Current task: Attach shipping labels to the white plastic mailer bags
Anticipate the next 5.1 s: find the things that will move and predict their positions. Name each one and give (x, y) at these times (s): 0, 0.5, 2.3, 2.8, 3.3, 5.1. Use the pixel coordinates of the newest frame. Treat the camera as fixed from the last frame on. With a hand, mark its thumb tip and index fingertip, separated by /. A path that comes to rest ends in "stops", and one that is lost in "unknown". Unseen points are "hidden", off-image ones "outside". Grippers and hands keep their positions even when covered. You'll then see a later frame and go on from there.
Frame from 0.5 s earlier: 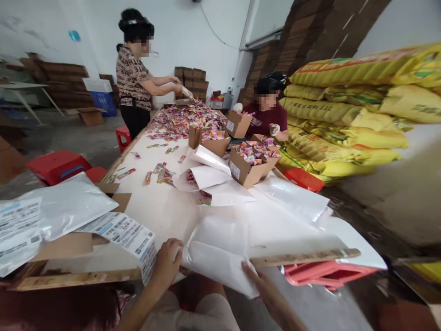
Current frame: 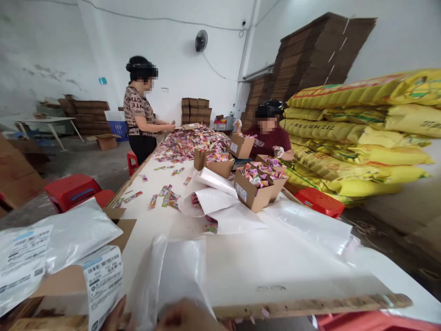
white plastic mailer bag: (176, 280) hidden (176, 268) stops
white plastic mailer bag: (234, 219) (236, 222) hidden hidden (271, 318) (221, 274)
strip of shipping labels: (103, 280) (103, 280) (103, 280) (103, 280) (103, 280) (148, 294)
right hand: (163, 308)/(159, 316) (236, 241)/(228, 241) unknown

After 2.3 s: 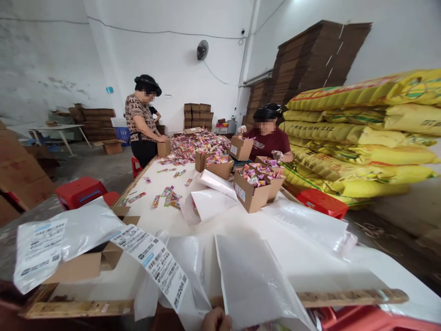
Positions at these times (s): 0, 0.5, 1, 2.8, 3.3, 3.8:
white plastic mailer bag: hidden hidden (265, 306) (222, 265) stops
strip of shipping labels: (153, 262) (153, 262) (153, 262) (143, 284) (45, 323) hidden

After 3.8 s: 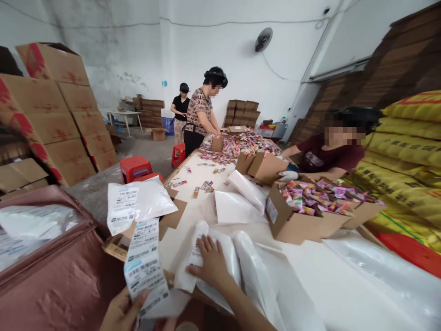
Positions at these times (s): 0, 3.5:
white plastic mailer bag: (386, 271) outside

